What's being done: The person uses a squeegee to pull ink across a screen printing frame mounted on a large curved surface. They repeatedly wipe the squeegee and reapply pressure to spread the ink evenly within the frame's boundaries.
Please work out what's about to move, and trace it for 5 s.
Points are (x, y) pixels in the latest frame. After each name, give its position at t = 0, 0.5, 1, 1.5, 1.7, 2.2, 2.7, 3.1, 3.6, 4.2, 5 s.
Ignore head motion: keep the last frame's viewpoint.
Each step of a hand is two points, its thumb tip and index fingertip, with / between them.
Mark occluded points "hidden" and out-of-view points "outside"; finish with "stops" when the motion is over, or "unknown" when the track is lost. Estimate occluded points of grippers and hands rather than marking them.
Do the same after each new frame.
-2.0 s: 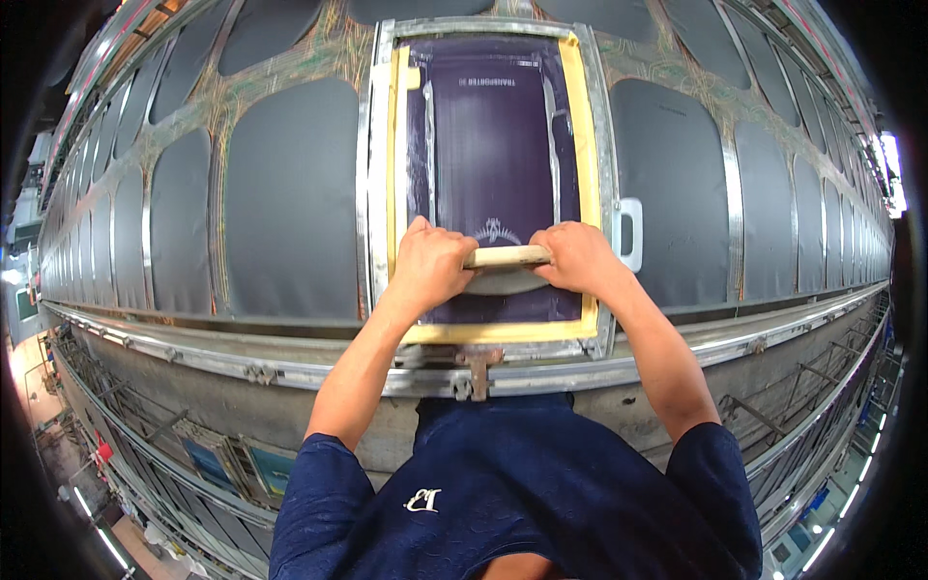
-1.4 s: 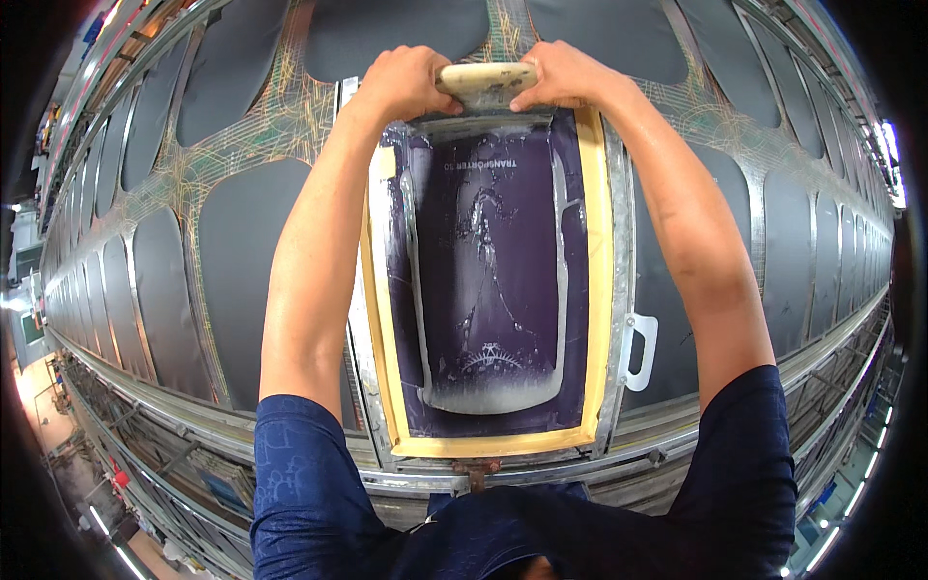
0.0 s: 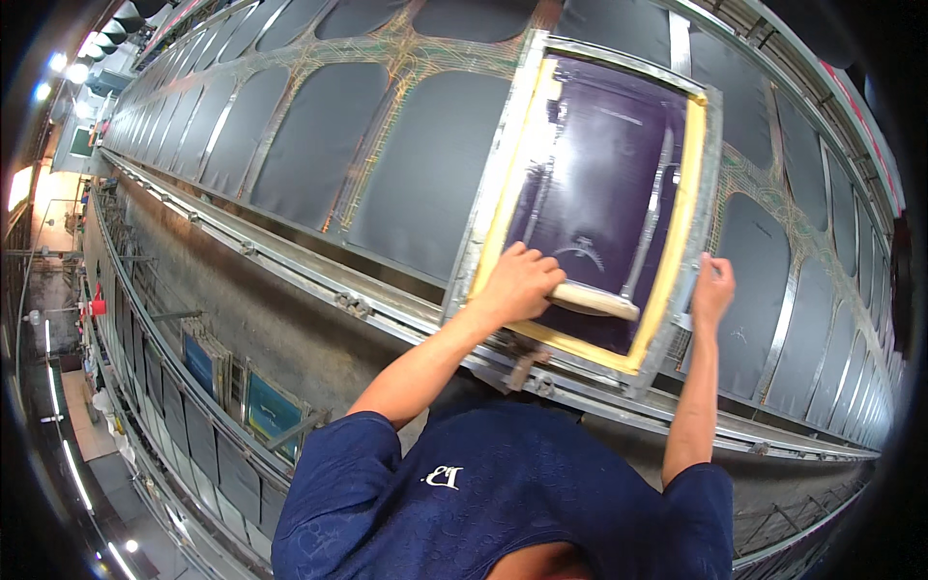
wooden-handled squeegee: (583, 297) (419, 275) (464, 159) (508, 59) (508, 65) (438, 238) (505, 71) (506, 63) (439, 241) (430, 252) (284, 231)
metal screen printing frame with purple mesh and yellow tape: (597, 203) (472, 165) (469, 178) (470, 168) (470, 168) (470, 168) (470, 168) (470, 168) (470, 168) (490, 181) (351, 141)
left hand: (538, 295)/(550, 282) (381, 266)/(392, 255) (427, 150)/(443, 143) (483, 69)/(485, 55) (482, 78)/(485, 63) (414, 228)/(412, 222) (478, 80)/(479, 67) (482, 74)/(483, 59) (416, 233)/(417, 222) (397, 251)/(406, 236) (268, 227)/(274, 215)
right hand: (705, 255)/(705, 264) (576, 199)/(581, 208) (568, 203)/(580, 208) (518, 76)/(534, 70) (520, 89)/(535, 81) (465, 250)/(471, 240) (519, 91)/(531, 81) (519, 85)/(533, 76) (460, 251)/(472, 238) (596, 203)/(600, 217) (411, 150)/(417, 161)

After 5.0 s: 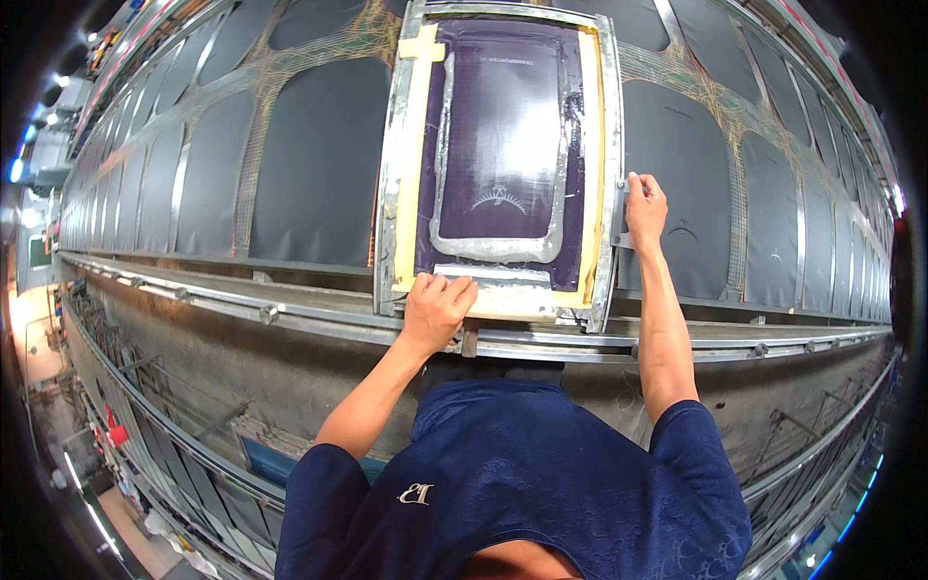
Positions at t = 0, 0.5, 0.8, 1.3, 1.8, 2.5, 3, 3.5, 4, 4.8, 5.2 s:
wooden-handled squeegee: (499, 300) (515, 94) (516, 38) (514, 101) (510, 203) (515, 42) (509, 233) (515, 256) (331, 232) (330, 124) (343, 49)
metal screen printing frame with purple mesh and yellow tape: (502, 159) (503, 159) (503, 159) (503, 159) (503, 159) (503, 159) (503, 159) (513, 163) (362, 145) (333, 157) (333, 157)
left hand: (458, 300)/(472, 283) (474, 104)/(487, 85) (490, 55)/(484, 40) (491, 119)/(488, 98) (476, 206)/(479, 193) (494, 59)/(488, 40) (476, 239)/(481, 223) (468, 264)/(478, 247) (302, 242)/(304, 228) (303, 132)/(309, 120) (327, 67)/(326, 55)
right hand: (632, 175)/(629, 184) (615, 135)/(623, 127) (537, 51)/(552, 42) (537, 120)/(551, 110) (538, 211)/(550, 202) (536, 61)/(543, 50) (536, 246)/(544, 230) (640, 178)/(640, 194) (468, 147)/(476, 159) (420, 129)/(440, 125) (354, 57)/(374, 43)

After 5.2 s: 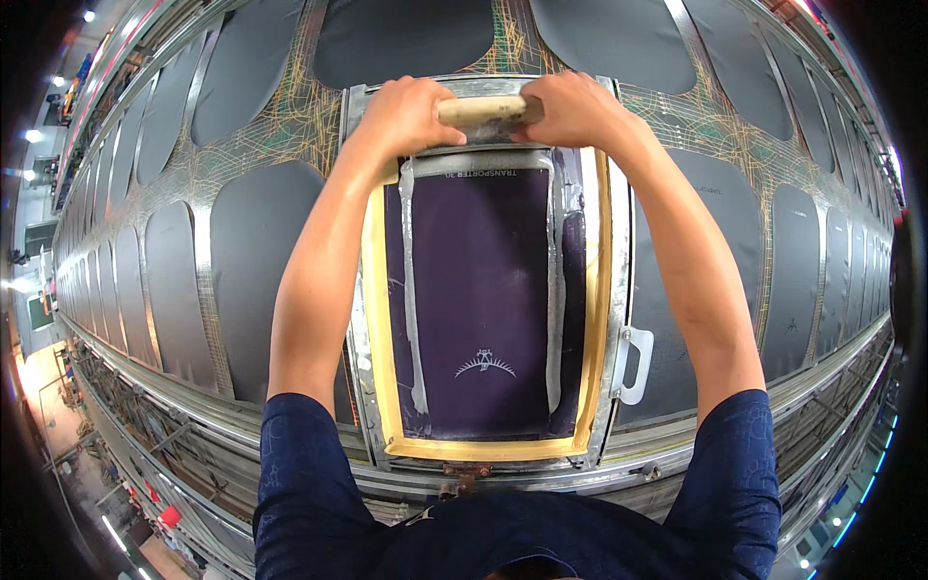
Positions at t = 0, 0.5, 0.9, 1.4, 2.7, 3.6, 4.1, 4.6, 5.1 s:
wooden-handled squeegee: (486, 113) (495, 248) (498, 386) (487, 101) (502, 415) (310, 425) (281, 202) (278, 141) (299, 370)
metal screen printing frame with purple mesh and yellow tape: (483, 283) (483, 283) (483, 283) (483, 283) (502, 273) (312, 278) (298, 286) stops
left hand: (459, 141)/(448, 116) (468, 276)/(458, 249) (462, 394)/(463, 381) (460, 135)/(450, 100) (455, 418)/(465, 407) (284, 421)/(286, 411) (253, 215)/(255, 199) (260, 173)/(258, 152) (283, 374)/(279, 365)
right hand: (518, 137)/(540, 112) (529, 268)/(546, 247) (533, 390)/(537, 386) (520, 129)/(531, 107) (668, 289)/(661, 297) (421, 292)/(436, 293) (288, 213)/(308, 179) (296, 160)/(314, 139) (326, 380)/(322, 371)

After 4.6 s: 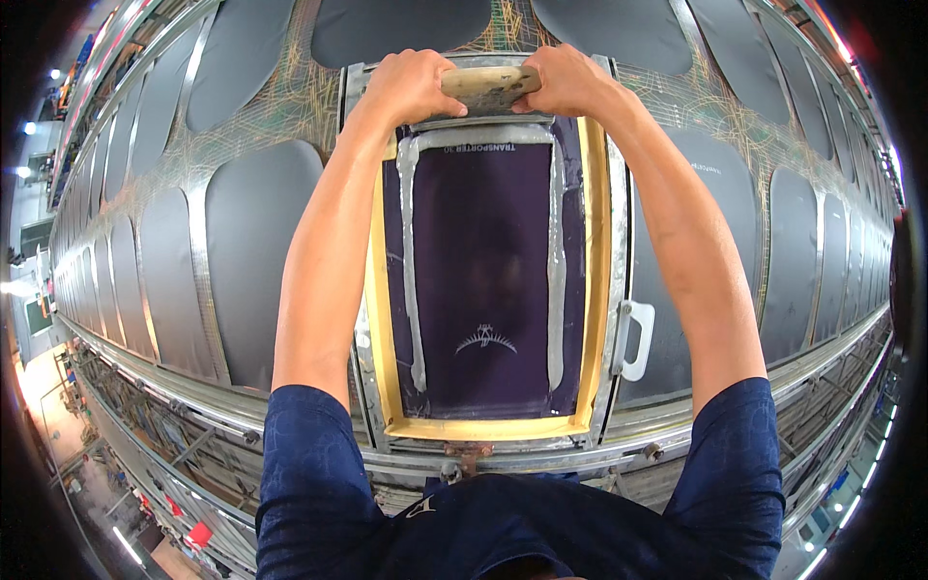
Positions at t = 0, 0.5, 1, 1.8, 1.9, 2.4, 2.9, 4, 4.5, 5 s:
wooden-handled squeegee: (489, 84) (499, 358) (489, 126) (500, 314) (498, 369) (504, 386) (299, 369) (257, 150) (263, 201) (283, 335)
metal screen printing frame with purple mesh and yellow tape: (486, 261) (486, 261) (486, 261) (486, 261) (486, 261) (504, 237) (313, 249) (292, 269) stops
left hand: (458, 116)/(446, 90) (466, 367)/(465, 357) (455, 150)/(449, 126) (465, 328)/(460, 316) (460, 378)/(461, 367) (456, 392)/(462, 379) (274, 374)/(275, 368) (242, 174)/(239, 161) (246, 222)/(242, 209) (263, 341)/(261, 332)
right hand: (519, 111)/(533, 94) (540, 364)/(540, 354) (524, 144)/(536, 128) (538, 324)/(543, 315) (533, 375)/(536, 359) (650, 268)/(654, 275) (421, 270)/(434, 278) (262, 165)/(276, 129) (285, 211)/(295, 196) (308, 346)/(312, 336)

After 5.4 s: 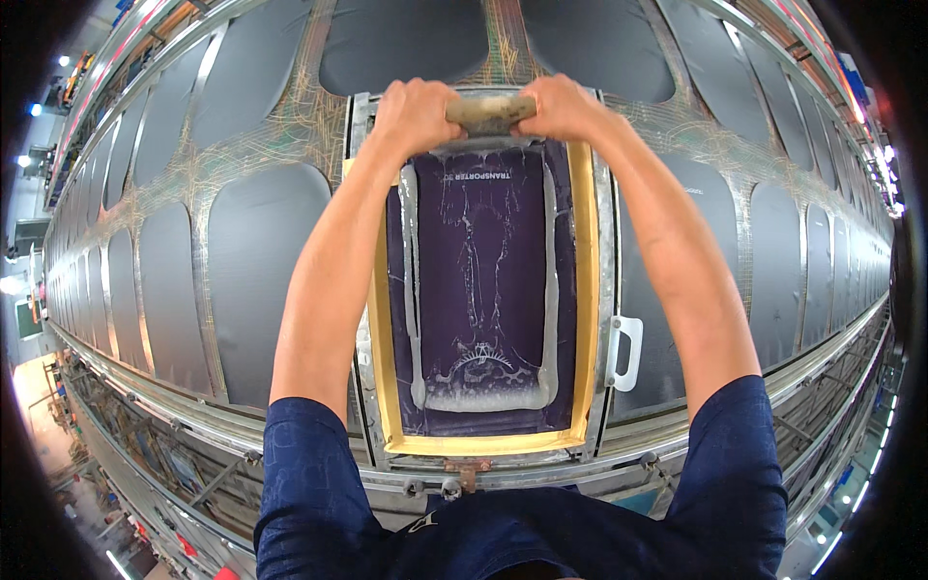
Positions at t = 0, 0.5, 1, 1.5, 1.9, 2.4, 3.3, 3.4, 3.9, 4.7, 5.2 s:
wooden-handled squeegee: (489, 112) (494, 193) (502, 391) (471, 411) (292, 397) (283, 376) (268, 188) (272, 234) (279, 344) (269, 176) (287, 392)
metal screen printing frame with purple mesh and yellow tape: (481, 278) (481, 278) (478, 289) (474, 269) (287, 278) (300, 283) (287, 292) stops
left hand: (458, 131)/(452, 111) (464, 214)/(455, 196) (462, 397)/(461, 391) (421, 416)/(431, 405) (265, 401)/(264, 395) (257, 372)/(260, 367) (250, 210)/(247, 192) (254, 255)/(250, 239) (254, 345)/(252, 340) (251, 198)/(248, 179) (268, 390)/(264, 382)
right hand: (516, 129)/(524, 112) (522, 212)/(533, 194) (604, 301)/(617, 278) (636, 282)/(639, 285) (401, 288)/(413, 287) (397, 301)/(412, 300) (286, 206)/(302, 185) (295, 251)/(303, 233) (309, 355)/(311, 342) (287, 194)/(296, 167) (293, 384)/(307, 365)

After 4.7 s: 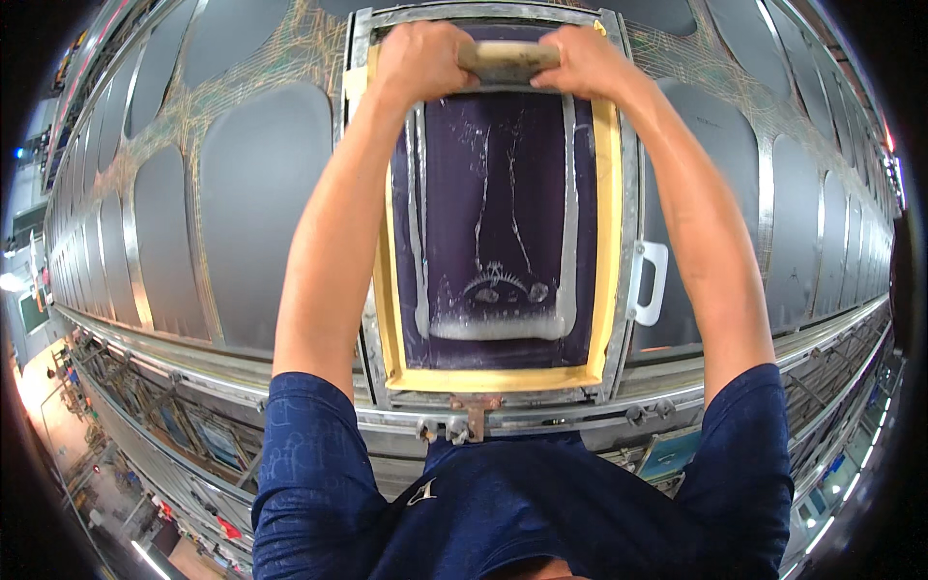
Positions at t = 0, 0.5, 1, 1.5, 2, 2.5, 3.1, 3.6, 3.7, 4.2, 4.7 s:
wooden-handled squeegee: (508, 58) (513, 329) (502, 344) (287, 341) (276, 299) (261, 82) (278, 267) (264, 157) (264, 105) (267, 103) (284, 328)
metal screen printing frame with purple mesh and yellow tape: (494, 203) (494, 203) (509, 189) (299, 198) (302, 211) (292, 218) stops
left hand: (472, 79)/(467, 55) (465, 333)/(472, 322) (452, 348)/(460, 338) (258, 345)/(259, 340) (246, 299)/(251, 292) (243, 110)/(239, 92) (251, 274)/(247, 274) (246, 177)/(233, 170) (246, 129)/(234, 120) (248, 129)/(244, 109) (261, 329)/(260, 327)
right hand: (536, 84)/(543, 58) (548, 314)/(558, 288) (671, 209)/(671, 217) (404, 210)/(415, 218) (405, 223)/(420, 227) (270, 88)/(287, 62) (312, 277)/(308, 262) (292, 166)/(293, 146) (286, 115)/(295, 92) (287, 117)/(297, 96) (297, 314)/(307, 289)

